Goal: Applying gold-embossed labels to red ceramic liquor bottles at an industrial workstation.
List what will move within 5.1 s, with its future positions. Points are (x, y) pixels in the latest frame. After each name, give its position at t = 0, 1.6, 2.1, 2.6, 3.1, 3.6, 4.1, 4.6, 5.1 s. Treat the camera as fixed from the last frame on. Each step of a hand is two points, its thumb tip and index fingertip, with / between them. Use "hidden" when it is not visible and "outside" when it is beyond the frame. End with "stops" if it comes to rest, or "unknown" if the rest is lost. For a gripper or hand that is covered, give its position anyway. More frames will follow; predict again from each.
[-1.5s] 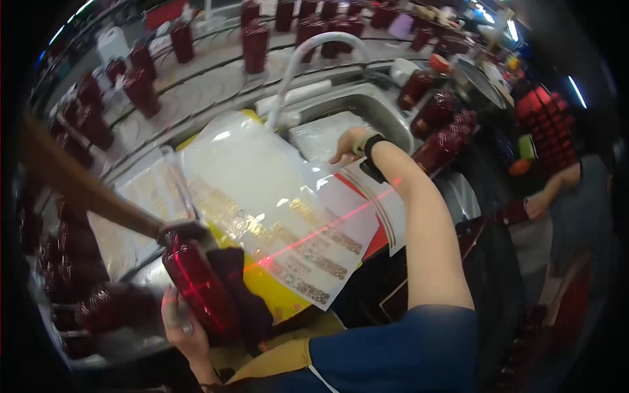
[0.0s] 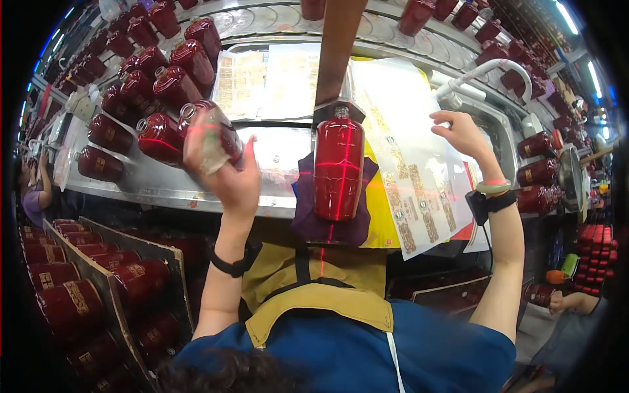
dark green squeegee card: hidden (374, 139) (377, 140) (378, 141) (379, 141) (380, 142) (379, 160) (362, 143) (342, 124)
left hand: (249, 134)/(214, 109) (343, 169)/(319, 131) (343, 169)/(320, 134) (343, 170)/(318, 135) (345, 170)/(321, 137) (337, 156)/(319, 130) stops
right hand: (434, 129)/(432, 117) (343, 130)/(348, 120) (344, 132)/(348, 124) (344, 132)/(349, 123) (345, 130)/(349, 123) (344, 132)/(350, 124) (353, 132)/(352, 127) (361, 132)/(362, 116) (346, 125)/(341, 111)

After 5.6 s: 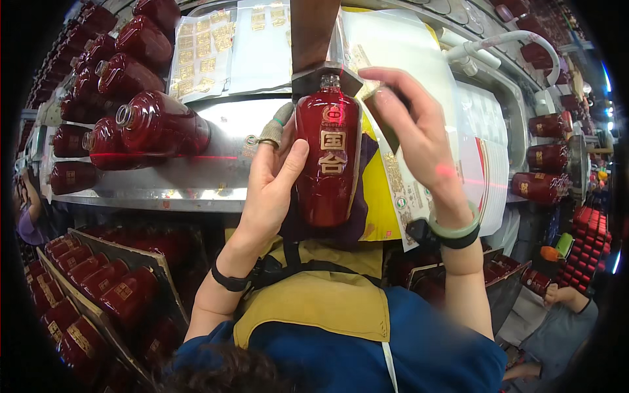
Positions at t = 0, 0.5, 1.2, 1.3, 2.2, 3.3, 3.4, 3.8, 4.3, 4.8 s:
dark green squeegee card: (383, 116) (381, 152) (388, 106) (361, 99) (399, 70) (323, 175) (317, 183) (375, 121) (418, 125) (404, 115)
left hand: (306, 141)/(294, 105) (323, 159)/(297, 111) (337, 167)/(297, 114) (336, 167)/(295, 116) (351, 182)/(343, 115) (211, 149)/(263, 111) (214, 151)/(268, 114) (337, 212)/(323, 140) (338, 209)/(343, 158) (350, 199)/(339, 126)
right hand: (378, 93)/(361, 79) (337, 158)/(360, 109) (392, 103)/(394, 71) (370, 108)/(362, 79) (404, 63)/(407, 44) (351, 113)/(339, 105) (347, 191)/(329, 197) (385, 128)/(388, 115) (420, 122)/(435, 109) (406, 114)/(419, 101)

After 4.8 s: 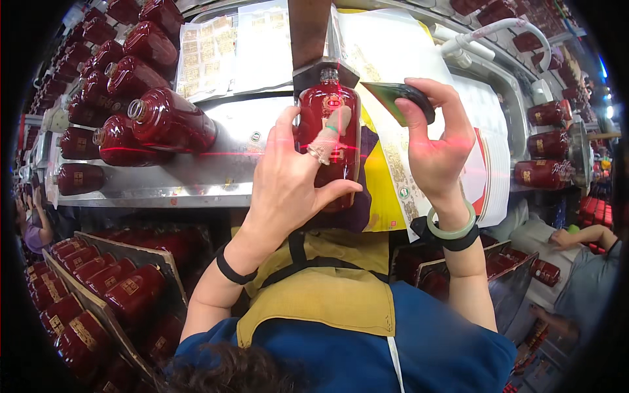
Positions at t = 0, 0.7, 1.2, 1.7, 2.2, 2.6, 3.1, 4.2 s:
dark green squeegee card: (398, 100) (440, 85) (462, 77) hidden hidden hidden hidden hidden
gold Chinese-character decal: (335, 126) (332, 127) (328, 126) (326, 127) (324, 126) (317, 130) (328, 124) (332, 122)
gold band decal with green emblem: (391, 102) (391, 102) (391, 102) (397, 108) (423, 76) (430, 75) (452, 88) (327, 217)
left hand: (352, 187)/(338, 114) (231, 137)/(260, 102) (312, 140)/(289, 103) (331, 149)/(305, 117) (306, 142)/(285, 106) (301, 152)/(282, 115) (332, 203)/(291, 132) (297, 209)/(305, 182)
right hand: (400, 99)/(411, 85) (344, 87)/(334, 75) (469, 69)/(471, 53) (402, 111)/(393, 100) (419, 86)/(414, 72) (433, 91)/(443, 88) (456, 81)/(462, 87) (360, 205)/(366, 196)

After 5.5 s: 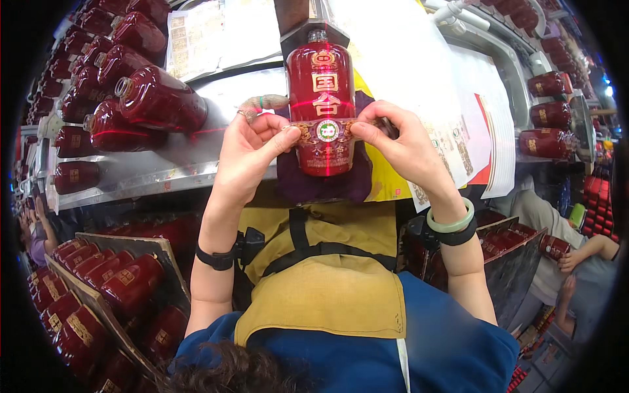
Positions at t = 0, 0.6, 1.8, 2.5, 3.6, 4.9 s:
gold Chinese-character decal: (324, 83) (324, 83) (325, 83) (297, 83) hidden (330, 81)
left hand: (295, 131)/(285, 104) (293, 130)/(284, 104) (294, 149)/(261, 107) (319, 165)/(298, 114) (321, 171)/(300, 123) (315, 136)/(304, 106)
right hand: (353, 130)/(360, 131) (354, 130)/(359, 130) (328, 183)/(361, 86) (335, 167)/(349, 99) (340, 128)/(348, 96) (341, 143)/(348, 102)

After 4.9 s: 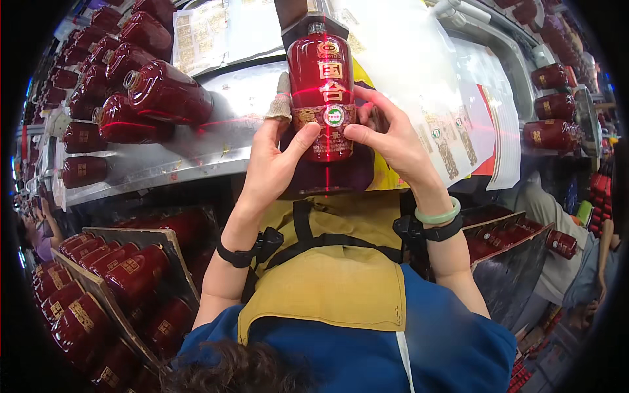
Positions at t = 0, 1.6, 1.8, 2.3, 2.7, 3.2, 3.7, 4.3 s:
dark green squeegee card: hidden (381, 132) (383, 131) (371, 130) (363, 130) (374, 77) hidden hidden
gold Chinese-character decal: (330, 71) (324, 70) (348, 68) hidden hidden hidden hidden hidden
left hand: (316, 124)/(306, 97) (331, 158)/(290, 97) (325, 153)/(288, 91) (300, 134)/(273, 103) (280, 109)/(297, 86) (352, 176)/(300, 89) (320, 149)/(285, 98) (326, 150)/(293, 94)
right hand: (343, 132)/(350, 92) (387, 125)/(392, 107) (386, 123)/(390, 102) (373, 118)/(375, 100) (365, 116)/(366, 99) (381, 85)/(379, 74) (329, 150)/(321, 145) (333, 173)/(321, 172)

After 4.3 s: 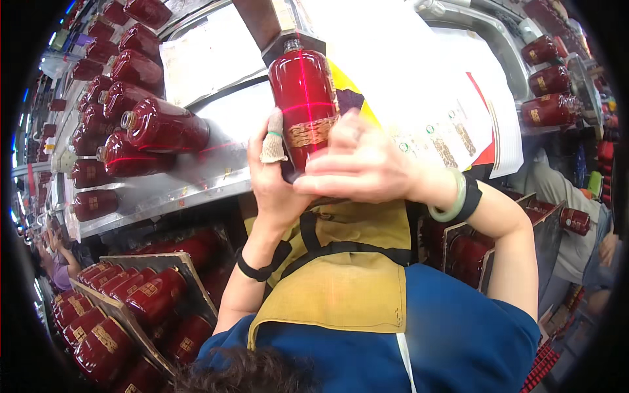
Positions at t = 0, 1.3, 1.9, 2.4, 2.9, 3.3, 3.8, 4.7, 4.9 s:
dark green squeegee card: hidden (337, 150) (347, 107) (303, 184) (319, 126) (378, 75) (370, 90) (336, 124) (317, 183)
gold Chinese-character decal: hidden (301, 84) (300, 86) (283, 91) hidden hidden hidden (276, 94) hidden
gold band decal with green emblem: (312, 132) (311, 130) (314, 130) (308, 132) (299, 132) (310, 130) (306, 131) (301, 134) (310, 131)
left hand: (320, 161)/(278, 112) (302, 170)/(304, 153) (329, 161)/(294, 124) (315, 162)/(276, 118) (316, 164)/(281, 120) (316, 154)/(310, 116) (314, 159)/(300, 112) (309, 162)/(274, 115) (307, 162)/(278, 119)
right hand: (325, 184)/(313, 185) (352, 151)/(349, 143) (358, 111)/(353, 104) (328, 176)/(313, 174) (341, 136)/(326, 132) (371, 82)/(376, 66) (366, 96)/(369, 79) (354, 124)/(343, 119) (347, 174)/(333, 174)

